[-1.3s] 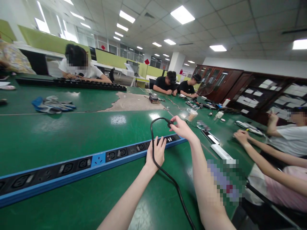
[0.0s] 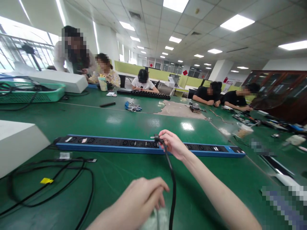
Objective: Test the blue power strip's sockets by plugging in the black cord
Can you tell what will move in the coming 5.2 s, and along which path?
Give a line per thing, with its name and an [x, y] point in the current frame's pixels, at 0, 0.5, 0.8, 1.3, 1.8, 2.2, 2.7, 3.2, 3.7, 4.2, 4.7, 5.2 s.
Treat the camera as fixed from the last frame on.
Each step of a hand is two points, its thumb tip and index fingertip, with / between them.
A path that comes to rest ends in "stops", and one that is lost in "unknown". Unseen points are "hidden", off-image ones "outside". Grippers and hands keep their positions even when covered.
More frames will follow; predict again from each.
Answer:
black power cord with plug: [173, 176] [167, 168] [137, 170] [119, 174] [115, 175] [114, 176] [121, 172] [123, 170] [119, 174] [121, 171] [111, 176] [106, 182]
left hand: [162, 184]/[166, 189] [94, 142]/[97, 134] [87, 142]/[94, 135] [87, 141]/[93, 136] [90, 141]/[95, 137] [89, 141]/[95, 136] [89, 141]/[95, 136] [88, 141]/[95, 135] [84, 140]/[91, 135] stops
right hand: [161, 137]/[160, 135] [132, 123]/[133, 125] [103, 125]/[107, 126] [92, 134]/[98, 134] [92, 135]/[99, 136] [93, 135]/[100, 136] [99, 135]/[102, 138] [99, 133]/[103, 134] [93, 134]/[98, 133] [97, 133]/[100, 134] [91, 137]/[94, 137] [91, 137]/[95, 135]

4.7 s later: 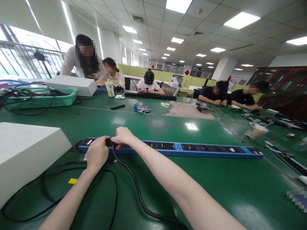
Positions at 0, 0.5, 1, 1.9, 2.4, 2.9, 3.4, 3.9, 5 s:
black power cord with plug: [134, 179] [129, 184] [128, 185] [125, 185] [126, 184] [135, 178] [154, 172] [205, 161] [179, 166]
right hand: [113, 140]/[115, 140] [112, 140]/[115, 138] [113, 138]/[115, 137] [114, 137]/[115, 137] [112, 141]/[115, 137] [115, 132]/[119, 132] [143, 128]/[143, 128] [170, 85]/[168, 85] [138, 144]/[134, 142]

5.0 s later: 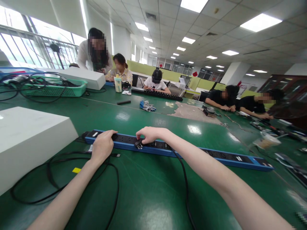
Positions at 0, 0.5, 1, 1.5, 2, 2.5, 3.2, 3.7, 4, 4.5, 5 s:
black power cord with plug: [184, 169] [184, 168] [176, 168] [165, 171] [165, 171] [168, 172] [177, 173] [174, 169] [160, 171] stops
right hand: [143, 141]/[139, 139] [142, 139]/[137, 138] [138, 132]/[137, 132] [136, 131]/[131, 132] [137, 133]/[131, 133] [126, 140]/[131, 133] [134, 137]/[142, 136] [140, 122]/[142, 127] [132, 122]/[133, 123] [126, 135]/[128, 133] [128, 135]/[130, 133]

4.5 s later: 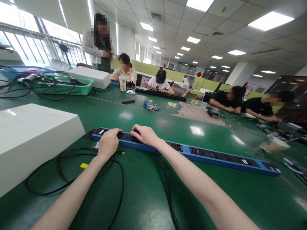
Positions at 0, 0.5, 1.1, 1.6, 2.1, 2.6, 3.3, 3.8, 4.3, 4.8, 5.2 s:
black power cord with plug: [165, 172] [165, 172] [166, 173] [168, 173] [167, 174] [166, 172] [167, 169] [171, 166] [173, 166] [172, 165] [175, 169]
left hand: [117, 135]/[123, 131] [117, 135]/[123, 131] [117, 135]/[123, 131] [118, 135]/[124, 131] [118, 134]/[124, 131] [126, 135]/[129, 131] stops
right hand: [132, 133]/[134, 131] [134, 133]/[135, 132] [133, 136]/[134, 134] [134, 137]/[134, 134] [133, 138]/[134, 134] [135, 129]/[139, 131] [135, 129]/[139, 132] [145, 122]/[147, 126] [145, 132]/[146, 134] [146, 132]/[148, 132] [143, 130]/[145, 132]

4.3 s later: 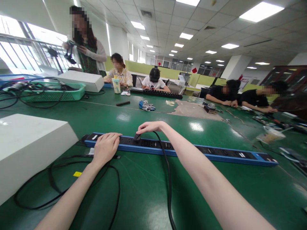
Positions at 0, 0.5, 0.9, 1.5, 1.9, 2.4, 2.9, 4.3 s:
black power cord with plug: [168, 167] [168, 166] [171, 170] [168, 171] [167, 174] [168, 174] [169, 173] [168, 171]
right hand: [138, 135]/[140, 136] [139, 134]/[141, 135] [136, 133]/[139, 134] [134, 136]/[137, 135] [133, 137]/[136, 135] [132, 140]/[136, 137] [135, 140]/[136, 137] [142, 137]/[140, 138]

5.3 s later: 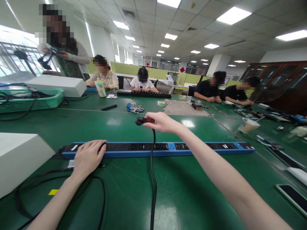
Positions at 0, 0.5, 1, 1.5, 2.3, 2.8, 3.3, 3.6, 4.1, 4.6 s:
black power cord with plug: [152, 166] [171, 178] [162, 181] [163, 182] [157, 185] [155, 184] [152, 185] stops
left hand: [106, 147]/[108, 141] [106, 147]/[108, 141] [113, 145]/[117, 139] [146, 150]/[149, 141] [148, 153]/[149, 140] [149, 153]/[150, 141] [149, 153]/[150, 141] stops
right hand: [146, 125]/[145, 121] [159, 142]/[157, 141] [154, 142]/[151, 141] [155, 143]/[153, 142] [153, 141]/[155, 141] [150, 142]/[154, 142] [150, 141]/[153, 140] [149, 142]/[151, 141] stops

